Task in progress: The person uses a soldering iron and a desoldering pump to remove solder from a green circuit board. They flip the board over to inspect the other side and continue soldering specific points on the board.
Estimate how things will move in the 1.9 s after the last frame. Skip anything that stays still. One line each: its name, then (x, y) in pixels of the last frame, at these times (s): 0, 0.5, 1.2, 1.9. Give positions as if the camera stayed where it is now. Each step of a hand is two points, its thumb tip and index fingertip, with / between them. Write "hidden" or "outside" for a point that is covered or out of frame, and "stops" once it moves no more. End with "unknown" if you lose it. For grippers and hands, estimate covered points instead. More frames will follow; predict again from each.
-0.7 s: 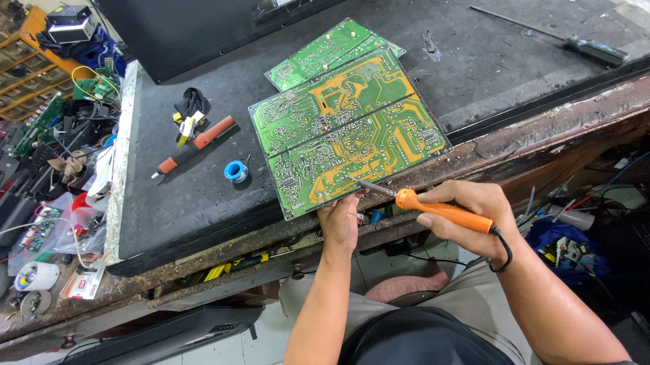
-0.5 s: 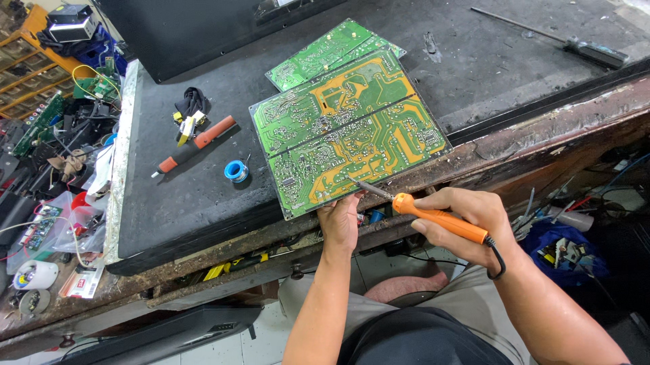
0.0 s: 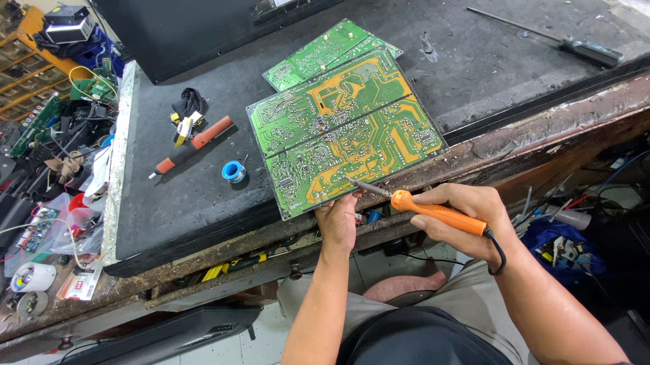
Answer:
right hand: (416, 220)/(416, 200) (415, 222)/(413, 203) (409, 234)/(409, 214) (411, 231)/(411, 209)

